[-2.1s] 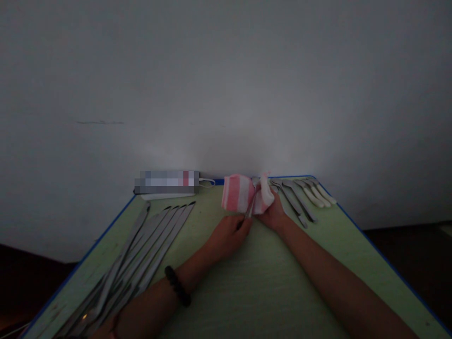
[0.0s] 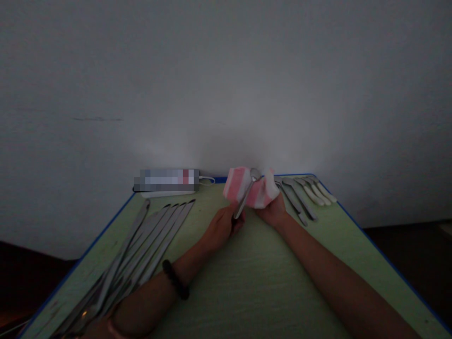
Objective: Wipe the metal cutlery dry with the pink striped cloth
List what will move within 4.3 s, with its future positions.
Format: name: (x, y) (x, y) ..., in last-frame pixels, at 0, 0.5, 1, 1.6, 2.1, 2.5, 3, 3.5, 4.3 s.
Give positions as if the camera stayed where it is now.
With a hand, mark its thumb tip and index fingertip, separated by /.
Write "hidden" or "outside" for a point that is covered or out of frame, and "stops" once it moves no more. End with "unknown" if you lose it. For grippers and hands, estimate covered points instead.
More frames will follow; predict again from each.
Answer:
shiny metal spoon: (246, 195) (258, 196) (246, 192) (244, 192) (249, 193) (239, 190) (239, 192) (247, 192) (247, 192)
left hand: (238, 203)/(244, 222) (249, 213)/(243, 225) (244, 211)/(236, 227) (241, 206)/(236, 225) (244, 209)/(238, 226) (240, 205)/(238, 221) (243, 209)/(241, 226) (244, 208)/(241, 226) (244, 207)/(244, 223)

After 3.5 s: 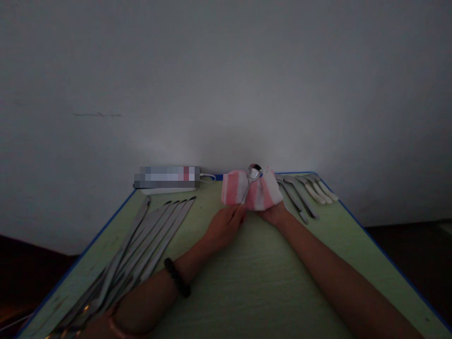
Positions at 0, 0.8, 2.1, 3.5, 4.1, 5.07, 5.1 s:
pink and white striped cloth: (252, 191) (252, 192) (252, 191) (249, 189) (248, 184) (237, 195) (238, 195)
shiny metal spoon: (248, 189) (248, 190) (250, 198) (245, 205) (235, 203) (240, 217) (240, 217)
left hand: (245, 206)/(241, 224) (245, 205)/(245, 221) (248, 221)/(252, 231) (243, 214)/(245, 228) (231, 217)/(235, 231) (242, 227)/(243, 238) (242, 227)/(243, 239)
right hand: (267, 171)/(250, 171) (267, 172)/(246, 172) (269, 173)/(250, 173) (270, 186)/(257, 181) (258, 186)/(252, 184) (249, 189)/(243, 187) (249, 189)/(244, 187)

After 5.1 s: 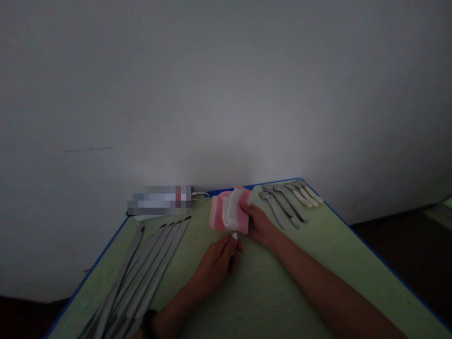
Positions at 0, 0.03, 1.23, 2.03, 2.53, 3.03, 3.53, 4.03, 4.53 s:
shiny metal spoon: (235, 231) (235, 231) (234, 227) (236, 225) (236, 226) (236, 227) (237, 227) (233, 223) (235, 218)
left hand: (237, 240)/(240, 252) (238, 240)/(240, 252) (236, 236)/(240, 249) (237, 237)/(240, 251) (238, 237)/(241, 251) (239, 238)/(241, 252) (240, 239)/(241, 254) (233, 232)/(237, 248) (234, 234)/(237, 250)

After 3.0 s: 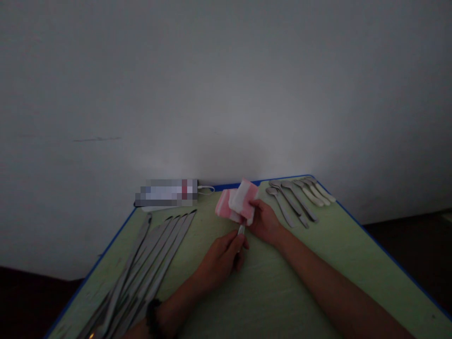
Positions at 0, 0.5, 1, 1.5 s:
right hand: (249, 201)/(241, 198) (254, 193)/(241, 191) (247, 200)/(246, 198) (254, 195)/(247, 193)

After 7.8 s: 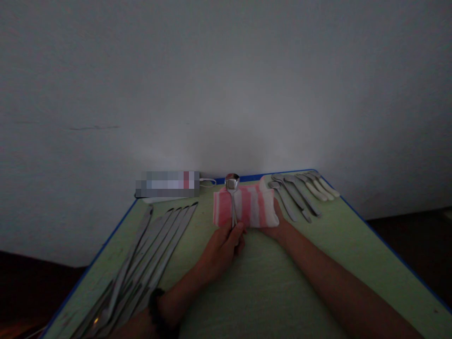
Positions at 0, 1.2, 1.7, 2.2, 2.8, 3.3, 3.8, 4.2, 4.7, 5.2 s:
shiny metal spoon: (234, 204) (234, 205) (235, 205) (235, 206) (236, 206) (237, 207) (243, 210) (244, 212) (248, 215) (247, 209)
left hand: (244, 224)/(244, 240) (247, 230)/(244, 248) (247, 230)/(243, 249) (248, 231)/(243, 251) (248, 232)/(243, 250) (249, 232)/(243, 253) (250, 234)/(243, 253) (246, 230)/(249, 243) (246, 228)/(248, 250) (246, 228)/(247, 246)

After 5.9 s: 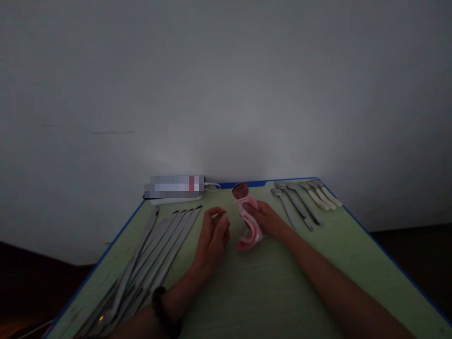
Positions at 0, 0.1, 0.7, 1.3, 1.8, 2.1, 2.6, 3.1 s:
pink and white striped cloth: (249, 223) (253, 227) (269, 245) (266, 237) (271, 253) (276, 250) (288, 240) (287, 233)
shiny metal spoon: (246, 207) (246, 211) (256, 234) (256, 228) (255, 227) (259, 227) (253, 224) (248, 219)
left hand: (227, 217)/(226, 217) (226, 217)/(226, 217) (241, 224)/(243, 251) (237, 221)/(237, 246) (238, 222)/(237, 247) (239, 222)/(238, 245) (235, 218)/(235, 242) (226, 210)/(235, 233)
right hand: (245, 207)/(244, 217) (243, 215)/(244, 222) (258, 237)/(258, 230) (260, 225)/(253, 221) (249, 234)/(252, 234) (253, 232)/(259, 236) (266, 222)/(273, 230) (268, 213)/(274, 221)

